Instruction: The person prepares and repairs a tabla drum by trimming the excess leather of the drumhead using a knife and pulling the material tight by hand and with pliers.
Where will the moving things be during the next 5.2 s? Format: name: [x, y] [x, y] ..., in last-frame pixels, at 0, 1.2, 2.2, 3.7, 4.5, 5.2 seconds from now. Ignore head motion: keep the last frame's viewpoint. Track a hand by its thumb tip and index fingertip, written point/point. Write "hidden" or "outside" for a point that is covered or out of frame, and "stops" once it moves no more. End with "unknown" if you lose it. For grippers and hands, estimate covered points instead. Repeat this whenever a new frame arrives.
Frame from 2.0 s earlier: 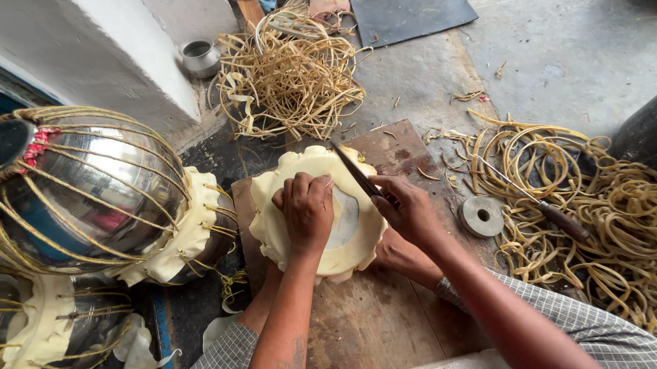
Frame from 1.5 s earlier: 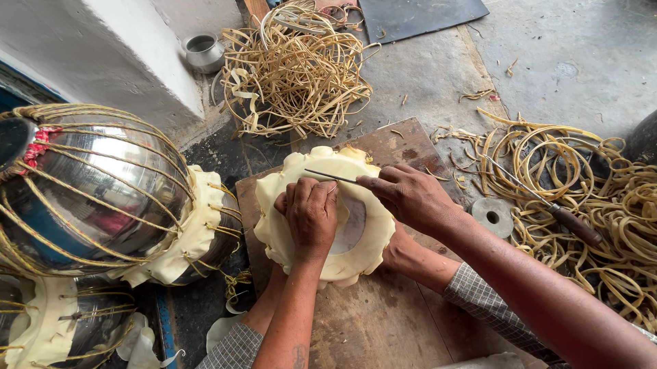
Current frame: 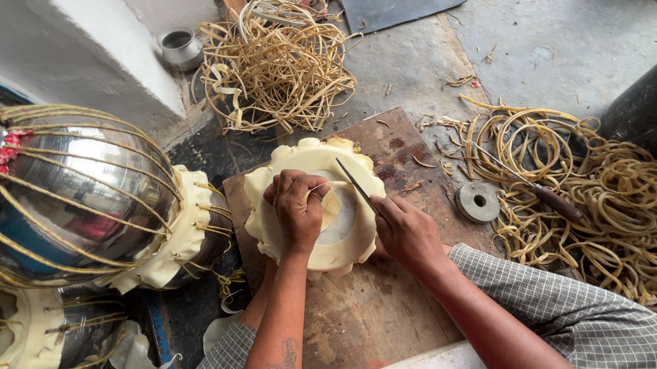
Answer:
long steel scissors: [372, 205] [371, 253] [378, 192] [368, 196] [372, 210] [367, 213]
round leather cutout with thin tail: [327, 207] [325, 208] [294, 213] [266, 225] stops
left hand: [328, 184]/[322, 184] [322, 182]/[317, 182] [283, 216]/[275, 194] [328, 191]/[327, 191] [329, 192]/[326, 195] [325, 193]/[320, 196]
right hand: [378, 216]/[372, 199] [366, 250]/[373, 233] [375, 188]/[378, 174] [379, 206]/[365, 188] [383, 227]/[376, 207] [370, 223]/[369, 205]

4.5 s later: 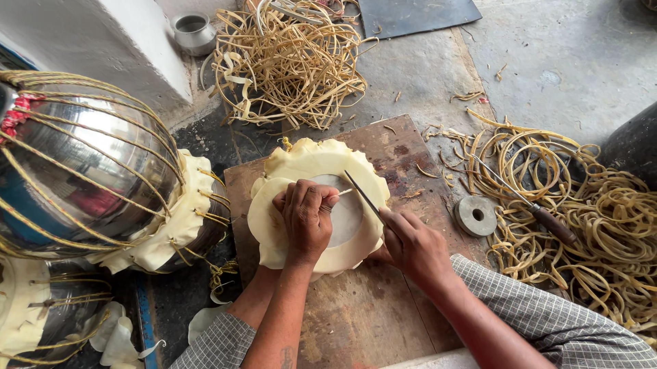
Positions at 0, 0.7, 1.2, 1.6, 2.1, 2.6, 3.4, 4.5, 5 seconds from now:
small steel tabla drum with cream leather head: [322, 207] [322, 206] [323, 208] [323, 208] [323, 208] [323, 208] [326, 206] [313, 191] [312, 204]
long steel scissors: [378, 213] [372, 215] [367, 213] [463, 203] [500, 247] stops
round leather cutout with thin tail: [270, 219] [269, 218] [269, 219] [241, 238] [328, 296] [171, 296] [164, 310] stops
left hand: [336, 191]/[332, 194] [332, 192]/[327, 194] [318, 193]/[316, 194] [206, 255]/[202, 252] [327, 313]/[331, 312] [150, 339]/[116, 323] [359, 262]/[326, 216] [335, 210]/[312, 214] [343, 212]/[319, 220]
right hand: [385, 231]/[380, 211] [372, 226]/[373, 208] [364, 217]/[373, 200] [464, 211]/[467, 197] [396, 307]/[386, 259] [398, 298]/[391, 271] [381, 232]/[390, 202] [387, 162]/[335, 170] [358, 113]/[361, 135]

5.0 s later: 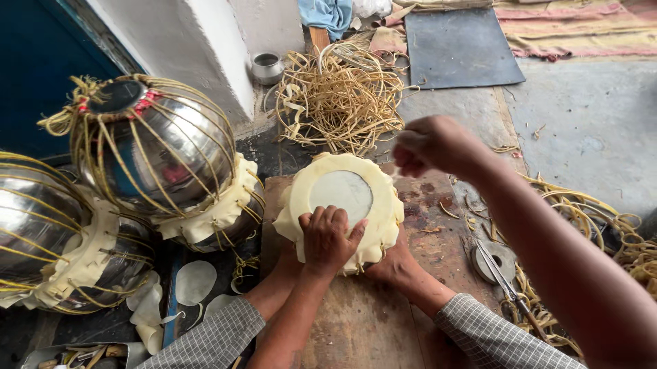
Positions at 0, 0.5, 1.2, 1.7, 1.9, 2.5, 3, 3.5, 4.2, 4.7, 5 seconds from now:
small steel tabla drum with cream leather head: [341, 210] [338, 218] [354, 217] [353, 220] [349, 216] [354, 204] [348, 216] [344, 205] [335, 184] [341, 188] [330, 213]
left hand: [366, 221]/[344, 224] [357, 231]/[347, 223] [306, 205]/[288, 184] [307, 199]/[303, 181] [302, 195]/[296, 179] [294, 187]/[296, 174] [268, 205]/[284, 187] [288, 196]/[287, 183] [352, 164]/[340, 146] [382, 190]/[362, 166] [308, 176]/[285, 159]
right hand: [390, 139]/[390, 158] [357, 225]/[366, 221] [368, 176]/[359, 172] [337, 222]/[333, 186] [356, 216]/[378, 180] [361, 240]/[353, 214] [348, 273]/[324, 251] [364, 168]/[371, 149] [341, 324]/[336, 312] [364, 275]/[376, 252] [360, 256]/[388, 231]

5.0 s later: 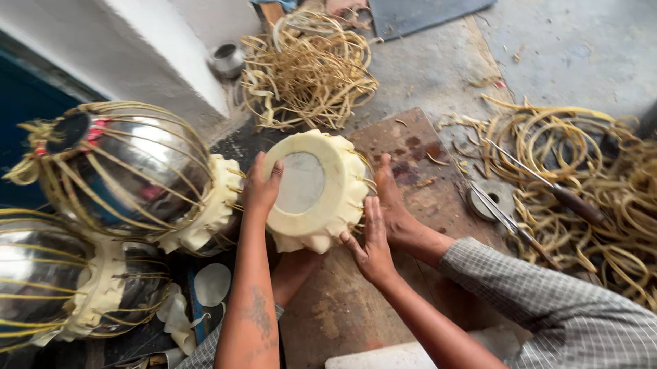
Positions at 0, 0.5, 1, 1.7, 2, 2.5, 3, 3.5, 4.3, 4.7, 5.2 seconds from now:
small steel tabla drum with cream leather head: [313, 191] [334, 178] [328, 179] [334, 189] [328, 181] [329, 191] [328, 174] [326, 171] [332, 188] [336, 196] [336, 196]
left hand: [284, 160]/[260, 148] [295, 154]/[281, 139] [297, 174]/[276, 161] [321, 207]/[324, 178] [314, 208]/[324, 177] [323, 231]/[320, 205] [342, 211]/[336, 201] [331, 211]/[318, 211] [316, 222]/[306, 224] [327, 201]/[321, 196] [325, 201]/[314, 202]
right hand: [348, 226]/[371, 196] [382, 158]/[380, 149] [359, 188]/[363, 180] [354, 207]/[366, 196] [358, 189]/[366, 176] [349, 220]/[356, 213] [337, 216]/[344, 209] [339, 257]/[335, 235] outside/[512, 355] [393, 251]/[392, 221] [380, 233]/[375, 203]

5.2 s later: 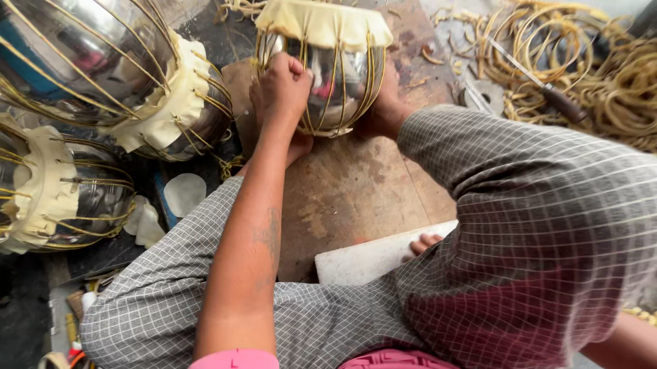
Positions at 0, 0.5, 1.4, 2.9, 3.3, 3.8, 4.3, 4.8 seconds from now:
small steel tabla drum with cream leather head: [321, 66] [312, 60] [306, 71] [305, 59] [297, 68] [295, 66] [294, 71] [297, 71]
blue-handled pliers: hidden outside [345, 140] [321, 88] [366, 184] [377, 266] stops
left hand: [309, 72]/[296, 73] [311, 78]/[304, 77] [320, 103]/[314, 103] [284, 62]/[283, 66] [304, 82]/[298, 91] [314, 100]/[310, 109] [261, 83]/[272, 90] [293, 122]/[251, 91]
right hand: [369, 110]/[364, 78] outside [354, 175]/[350, 139] [341, 115]/[337, 103] [385, 192]/[378, 173] [341, 108]/[343, 97] [336, 113]/[349, 108] [340, 110]/[342, 115]

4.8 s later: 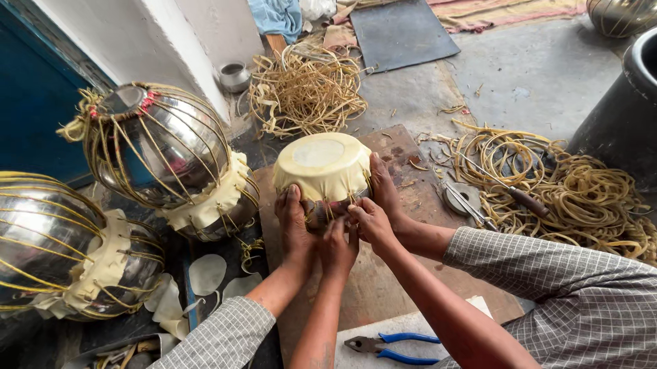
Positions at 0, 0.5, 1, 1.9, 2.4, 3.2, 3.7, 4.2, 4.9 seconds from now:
small steel tabla drum with cream leather head: [323, 178] [317, 178] [316, 179] [310, 184] [309, 184] [307, 183] [307, 184] [307, 179] [319, 188]
blue-handled pliers: [390, 347] [390, 347] [390, 347] [367, 248] [339, 216] [338, 216] [333, 203] [333, 196] [394, 339]
left hand: [320, 213]/[295, 190] [343, 221]/[341, 218] [345, 206]/[342, 196] [326, 203]/[324, 204] [326, 202]/[323, 201] [325, 202]/[322, 201] [323, 199]/[321, 198] [316, 187]/[315, 189] [297, 196]/[293, 195]
right hand: [352, 207]/[353, 212] [347, 203]/[354, 190] [355, 231]/[355, 226] [359, 257]/[359, 240] [351, 223]/[346, 211] [351, 224]/[345, 199] [350, 205]/[343, 184] [336, 203]/[339, 199] [388, 357]/[383, 331]

